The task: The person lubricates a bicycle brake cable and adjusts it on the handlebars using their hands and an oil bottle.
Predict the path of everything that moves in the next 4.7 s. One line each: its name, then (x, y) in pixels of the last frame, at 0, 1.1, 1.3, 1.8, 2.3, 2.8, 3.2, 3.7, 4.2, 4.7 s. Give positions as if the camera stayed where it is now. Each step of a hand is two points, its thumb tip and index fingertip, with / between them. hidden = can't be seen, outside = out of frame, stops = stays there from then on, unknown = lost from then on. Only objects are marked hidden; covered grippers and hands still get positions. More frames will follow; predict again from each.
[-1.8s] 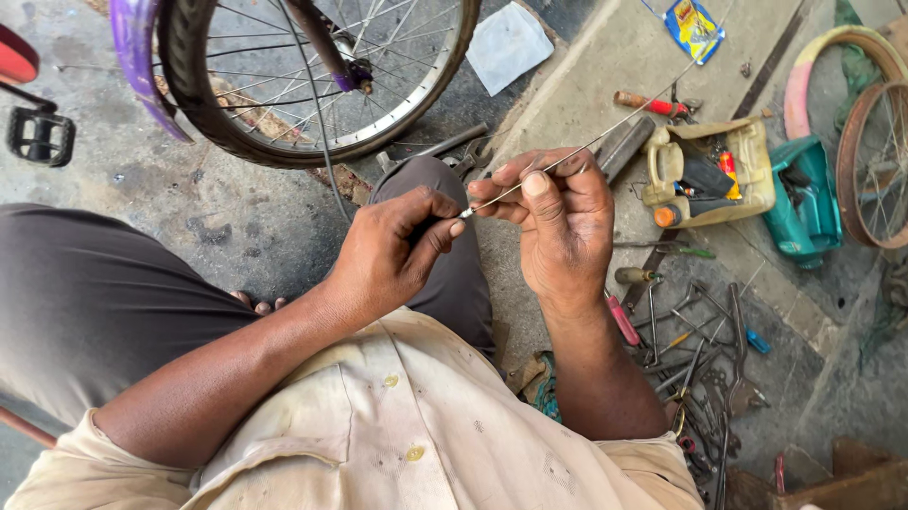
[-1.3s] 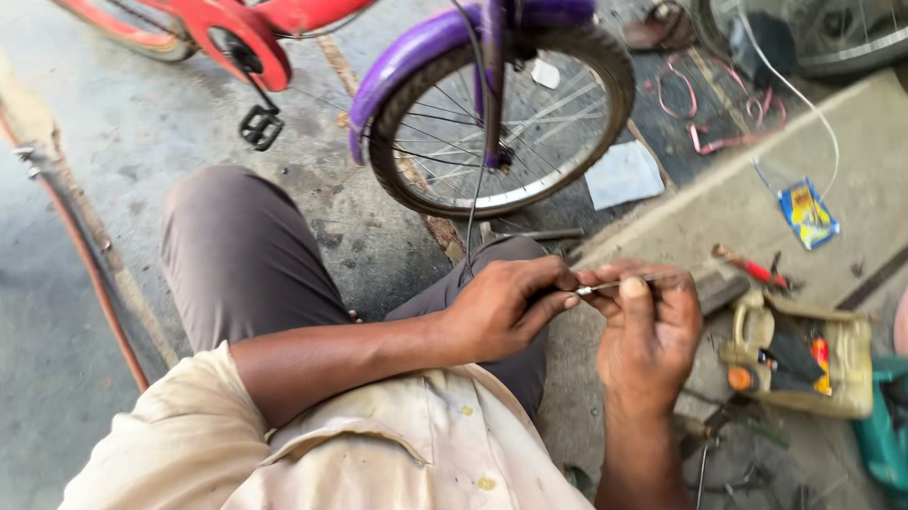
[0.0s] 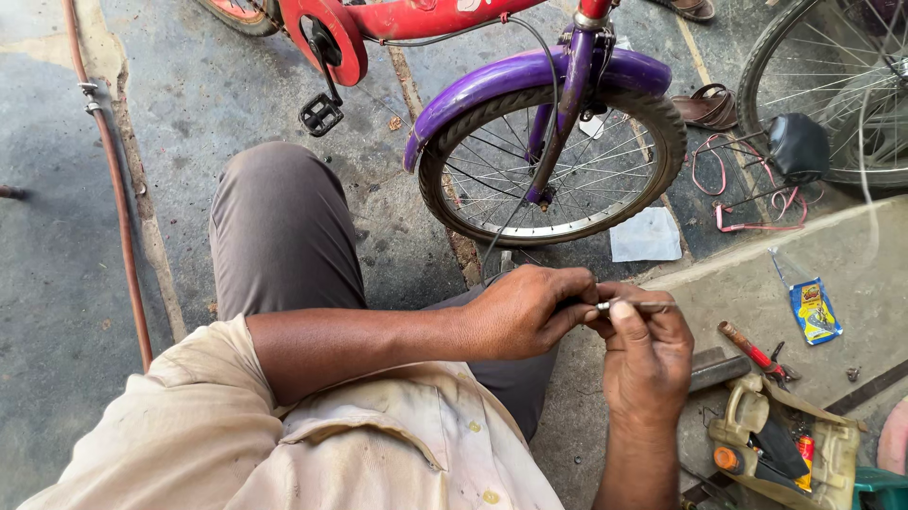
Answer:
bicycle brake cable: (603, 306) (595, 281) (608, 275) (611, 264) (615, 252) (619, 244) (610, 240) (622, 238) (615, 233) (612, 222)
left hand: (593, 316)/(589, 305) (586, 293)/(581, 281) (591, 288)/(585, 274) (595, 277)/(590, 260) (597, 265)/(594, 250) (597, 259)/(597, 244) (598, 254)/(596, 238) (609, 251)/(603, 237) (603, 243)/(595, 232) (596, 231)/(588, 223)
right hand: (623, 305)/(621, 298) (613, 283)/(615, 277) (653, 277)/(646, 265) (642, 264)/(637, 252) (652, 255)/(650, 242) (656, 241)/(654, 231) (634, 234)/(633, 232) (645, 232)/(645, 231) (635, 232)/(636, 228) (633, 220)/(627, 221)

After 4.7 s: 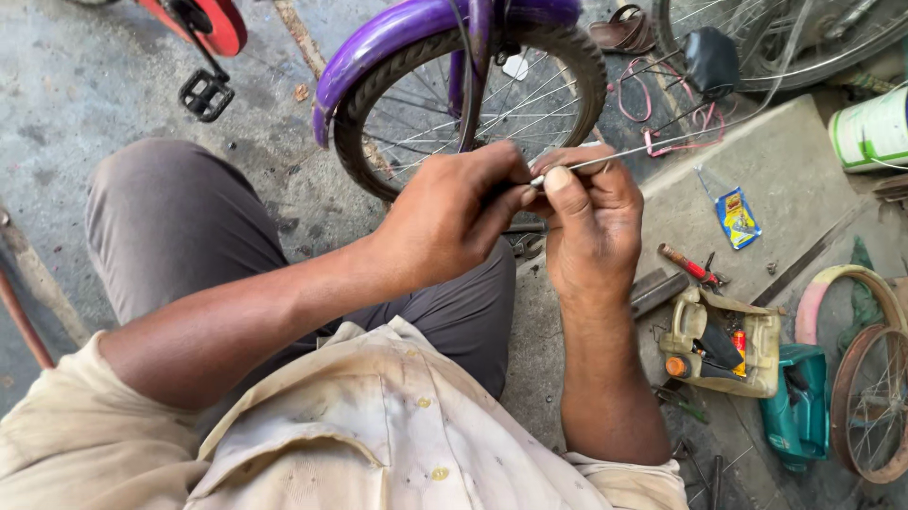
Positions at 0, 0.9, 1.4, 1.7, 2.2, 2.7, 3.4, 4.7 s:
bicycle brake cable: (538, 180) (540, 166) (528, 156) (523, 154) (526, 152) (523, 150) (533, 142) (540, 105)
left hand: (522, 193)/(512, 186) (524, 183)/(516, 169) (516, 173)/(505, 162) (509, 176)/(504, 164) (514, 166)/(499, 156) (513, 170)/(504, 156) (526, 155)/(510, 145) (527, 124)/(516, 112)
right hand: (559, 174)/(553, 175) (603, 148)/(603, 135) (589, 137)/(584, 141) (576, 138)/(574, 136) (602, 122)/(597, 126) (552, 135)/(552, 136) (561, 133)/(560, 134) (582, 88)/(583, 89)

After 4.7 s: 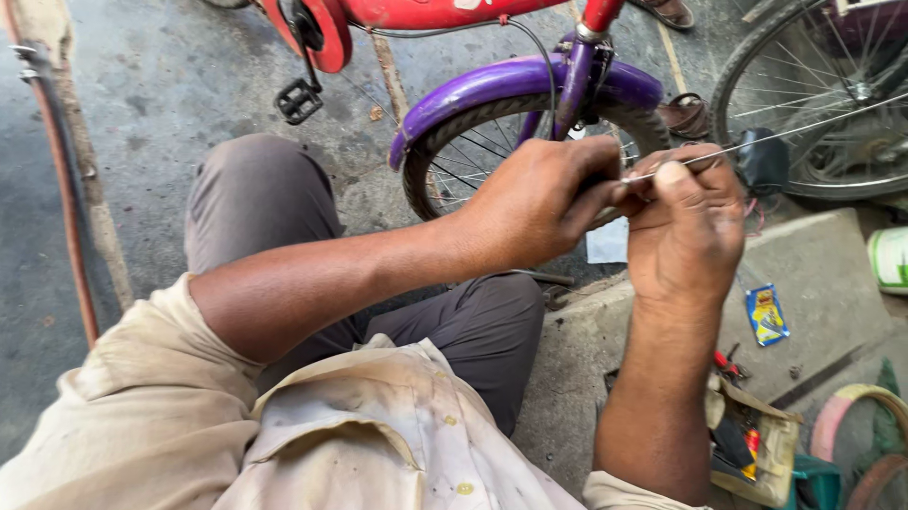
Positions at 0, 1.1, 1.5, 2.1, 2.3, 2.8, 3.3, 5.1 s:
bicycle brake cable: (629, 180) (625, 159) (633, 141) (632, 130) (634, 127) (639, 129) (634, 123) (530, 276)
left hand: (617, 195)/(608, 182) (617, 168)/(615, 155) (619, 155)/(612, 142) (630, 142)/(618, 128) (623, 137)/(616, 122) (626, 142)/(615, 132) (627, 127)/(622, 111) (568, 258)/(559, 266)
right hand: (670, 173)/(669, 174) (682, 149)/(681, 143) (690, 129)/(689, 129) (658, 128)/(659, 130) (685, 110)/(680, 115) (671, 121)/(669, 131) (678, 117)/(665, 123) outside

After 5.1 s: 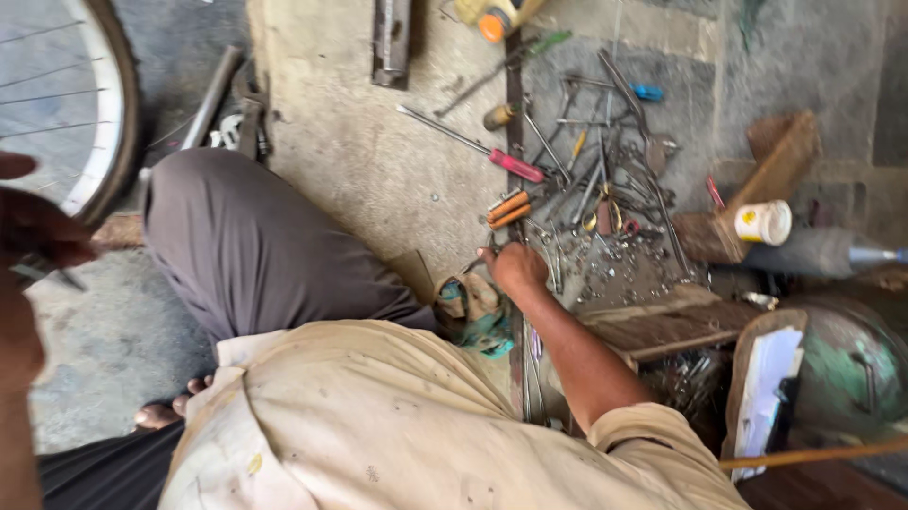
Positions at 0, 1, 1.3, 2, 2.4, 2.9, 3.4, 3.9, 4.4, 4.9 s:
bicycle brake cable: (50, 272) outside outside hidden hidden hidden hidden hidden hidden hidden
metal pliers: (487, 254) (18, 120) outside outside outside outside outside hidden outside outside
left hand: (6, 195)/(50, 198) outside outside unknown
right hand: (479, 251)/(502, 257) (65, 197)/(18, 164) outside outside outside outside outside outside outside outside

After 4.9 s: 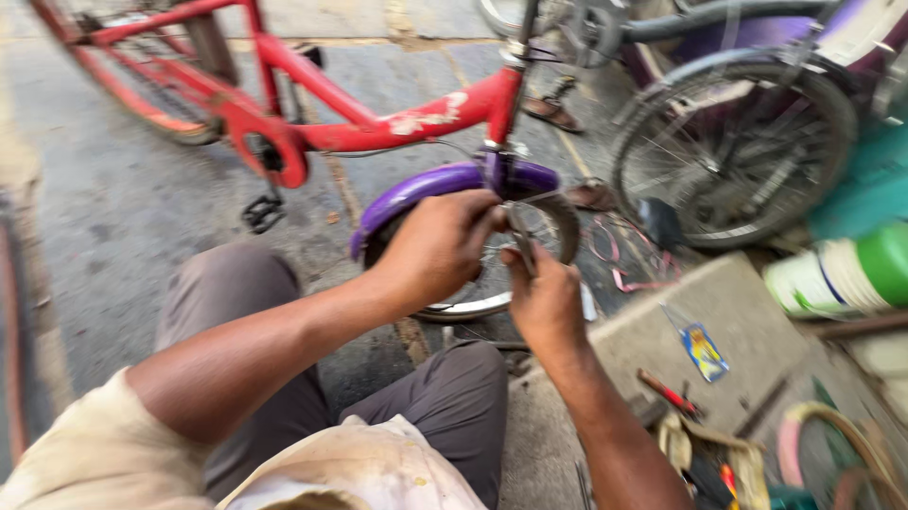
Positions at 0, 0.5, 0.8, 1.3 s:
metal pliers: (522, 241) (538, 229) (534, 230) (525, 238)
left hand: (501, 211)/(500, 221) (512, 213)/(518, 212) (509, 214)/(508, 217) (505, 217)/(501, 227)
right hand: (505, 248)/(512, 249) (514, 248)/(519, 252) (513, 245)/(525, 266) (507, 249)/(515, 250)

